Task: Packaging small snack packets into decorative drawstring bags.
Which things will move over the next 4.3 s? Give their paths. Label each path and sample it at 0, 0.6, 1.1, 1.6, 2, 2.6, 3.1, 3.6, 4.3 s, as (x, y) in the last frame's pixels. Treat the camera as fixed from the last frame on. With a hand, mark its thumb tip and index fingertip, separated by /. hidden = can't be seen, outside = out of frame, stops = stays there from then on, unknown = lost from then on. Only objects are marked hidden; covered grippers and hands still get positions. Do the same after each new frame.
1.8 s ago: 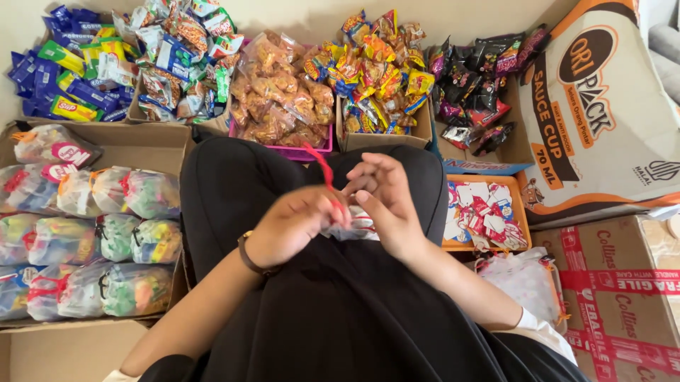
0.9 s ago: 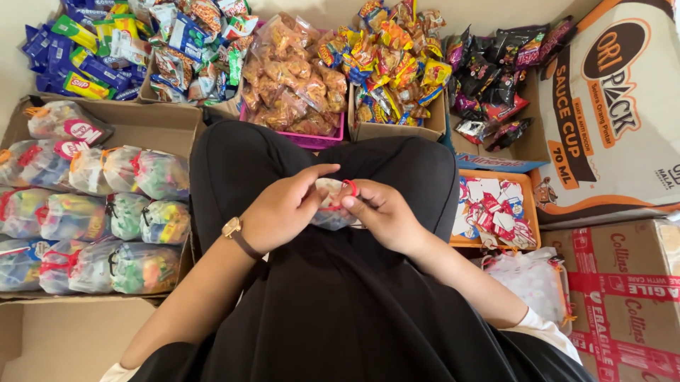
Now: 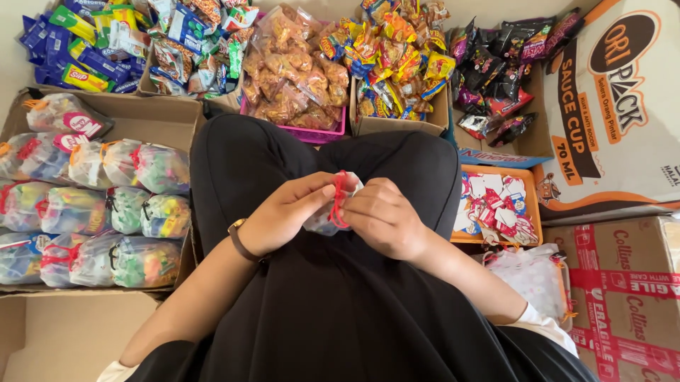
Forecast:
filled snack bag with red drawstring: (331, 207) (308, 199) (318, 207) (340, 210) (320, 218) (143, 111) (80, 110) (79, 114) (61, 116)
left hand: (330, 189)/(351, 192) (240, 131)/(255, 130) (350, 248)/(344, 160) (353, 227)/(349, 156) (333, 238)/(353, 200) (139, 124)/(145, 91) (64, 118)/(67, 103) (53, 99)/(52, 91) (149, 112)/(145, 107)
right hand: (342, 217)/(336, 216) (331, 239)/(322, 227) (352, 206)/(343, 206) (351, 201)/(345, 179) (354, 184)/(348, 153) (439, 129)/(434, 122) (440, 147)/(437, 147) (440, 150)/(435, 151) (430, 143)/(428, 143)

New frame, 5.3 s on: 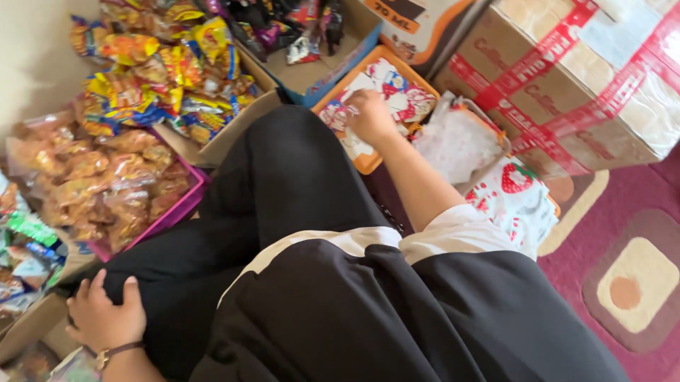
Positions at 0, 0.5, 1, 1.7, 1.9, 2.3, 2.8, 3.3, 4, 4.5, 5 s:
daisy-print bag with orange drawstring: hidden hidden hidden hidden hidden (442, 158) (444, 156) (428, 77) (245, 205) (220, 194) (230, 201)
left hand: (132, 282)/(104, 274) (126, 280)/(100, 272) (117, 282)/(91, 275) (119, 285)/(93, 277) (118, 285)/(92, 278) (119, 286)/(94, 279) (120, 285)/(96, 278) (136, 271)/(118, 259) (172, 235)/(192, 218) (146, 326)/(121, 258) (224, 240)/(214, 234)
right hand: (351, 116)/(345, 106) (475, 145)/(490, 125) (469, 142)/(473, 137) (461, 144)/(468, 131) (458, 151)/(468, 133) (460, 151)/(464, 145) (469, 140)/(470, 137) (490, 59)/(482, 65) (295, 187)/(265, 165) (248, 236)/(230, 231) (226, 247)/(240, 235)

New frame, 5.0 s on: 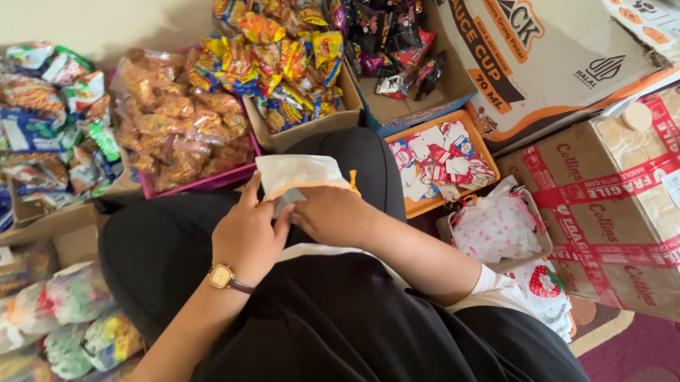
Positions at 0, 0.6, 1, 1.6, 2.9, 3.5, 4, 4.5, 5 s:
daisy-print bag with orange drawstring: (303, 178) (274, 162) (273, 152) (294, 155) (273, 227) (270, 234) (253, 227) (265, 224) (286, 231)
black and purple snack packet: (429, 74) (429, 74) (424, 79) (415, 45) (271, 239) (259, 243) (283, 223) (281, 227) (279, 230)
left hand: (290, 208)/(279, 200) (252, 181)/(249, 136) (256, 167)/(248, 129) (267, 172)/(268, 127) (253, 263)/(252, 198) (236, 260)/(246, 217) (258, 260)/(263, 205) (270, 267)/(285, 212) (259, 261)/(260, 206)
right hand: (289, 215)/(299, 212) (398, 98)/(398, 77) (397, 93)/(411, 80) (415, 60)/(445, 31) (298, 237)/(277, 243) (302, 234)/(277, 235) (302, 215)/(281, 193) (304, 244)/(309, 242) (312, 233)/(335, 225)

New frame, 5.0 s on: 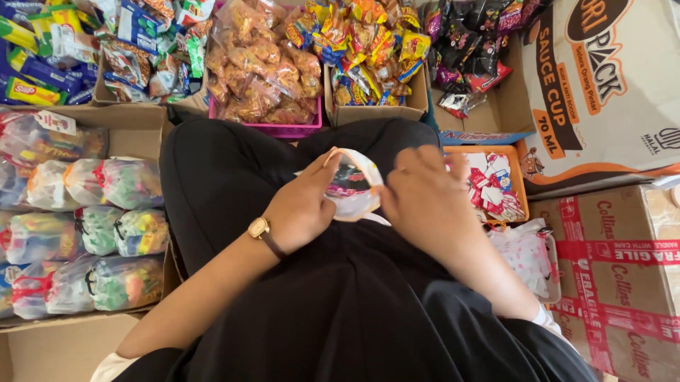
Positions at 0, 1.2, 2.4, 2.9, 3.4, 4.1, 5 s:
daisy-print bag with orange drawstring: (351, 186) (344, 188) (318, 142) (323, 131) (320, 127) (329, 165) (303, 182)
black and purple snack packet: (346, 183) (340, 185) (316, 142) (319, 126) (315, 124) hidden hidden
yellow snack packet: (413, 48) (413, 48) (413, 48) (400, 58) (405, 72) (351, 137) (327, 168)
left hand: (319, 203)/(338, 156) (331, 179)/(332, 163) (295, 154)/(296, 115) (295, 135)/(313, 103) (293, 131)/(308, 104) (311, 167)/(324, 122) (295, 190)/(266, 102)
right hand: (381, 192)/(401, 194) (366, 180)/(353, 170) (377, 75)/(369, 66) (414, 61)/(409, 70) (413, 75)/(416, 72) (348, 165)/(341, 128) (332, 192)/(323, 174)

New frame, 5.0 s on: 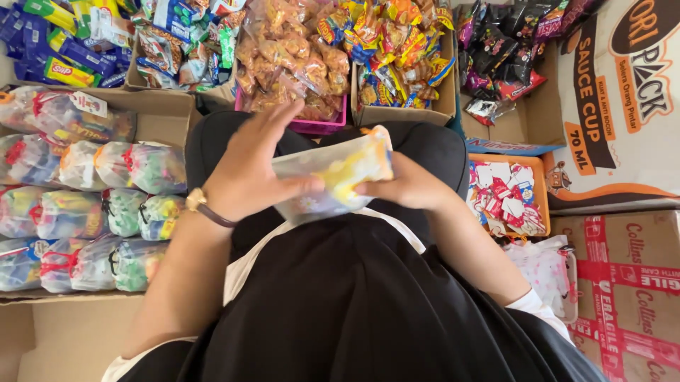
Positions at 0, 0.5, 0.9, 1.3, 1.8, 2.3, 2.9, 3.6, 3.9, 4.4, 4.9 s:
daisy-print bag with orange drawstring: (329, 180) (333, 180) (332, 173) (326, 175) (352, 142) (324, 181) (325, 145) (320, 114) (313, 116) (313, 118) (324, 133)
black and purple snack packet: hidden (315, 201) (313, 192) (320, 201) (338, 140) (323, 169) (334, 134) (327, 105) (321, 107) (320, 106) hidden
yellow snack packet: (356, 170) (351, 161) (344, 158) (325, 173) (328, 162) (315, 190) (317, 152) (311, 116) (306, 117) (307, 122) (324, 144)
green and white nut packet: hidden hidden hidden hidden hidden hidden hidden (199, 71) (198, 67) (255, 89) (318, 125)
left hand: (323, 191)/(302, 100) (317, 190)/(310, 153) (313, 200)/(303, 150) (315, 205)/(304, 154) (312, 180)/(321, 125) (301, 187)/(317, 161) (288, 140)/(289, 124) (215, 87)/(185, 67) (201, 71)/(189, 62) (257, 109)/(251, 64) (311, 121)/(313, 116)
right hand: (358, 193)/(350, 174) (356, 178)/(354, 159) (368, 150)/(368, 150) (361, 148)/(361, 165) (331, 171)/(336, 175) (332, 190)/(341, 183) (358, 162)/(344, 123) (339, 135)/(332, 92) (335, 136)/(328, 93) (340, 137)/(333, 87) (342, 156)/(326, 95)

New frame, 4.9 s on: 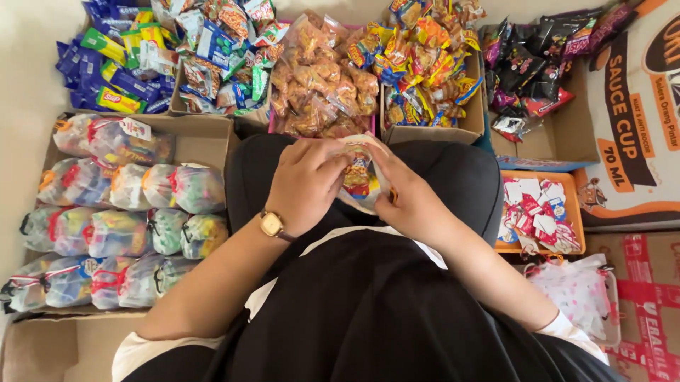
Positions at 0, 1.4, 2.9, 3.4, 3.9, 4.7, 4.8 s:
daisy-print bag with orange drawstring: (361, 175) (349, 162) (324, 139) (325, 141) (345, 145) (313, 206) (315, 208)
black and purple snack packet: hidden (363, 155) (335, 127) (341, 128) hidden hidden hidden
yellow snack packet: (361, 187) (349, 176) (324, 150) (327, 153) hidden hidden hidden
green and white nut packet: (356, 168) (341, 166) (315, 141) (316, 141) (311, 166) (302, 223) hidden
blue wafer packet: hidden hidden (157, 112) (229, 125) (318, 175) (320, 209) (319, 205)
left hand: (349, 164)/(351, 160) (324, 184)/(337, 165) (168, 114)/(157, 111) (221, 139)/(214, 119) (332, 181)/(327, 163) (316, 241)/(316, 205) (303, 224)/(311, 208)
right hand: (377, 197)/(364, 141) (371, 180)/(367, 142) (351, 150)/(340, 114) (353, 159)/(348, 114) (332, 197)/(330, 146) (338, 209)/(319, 161) (337, 212)/(315, 181)

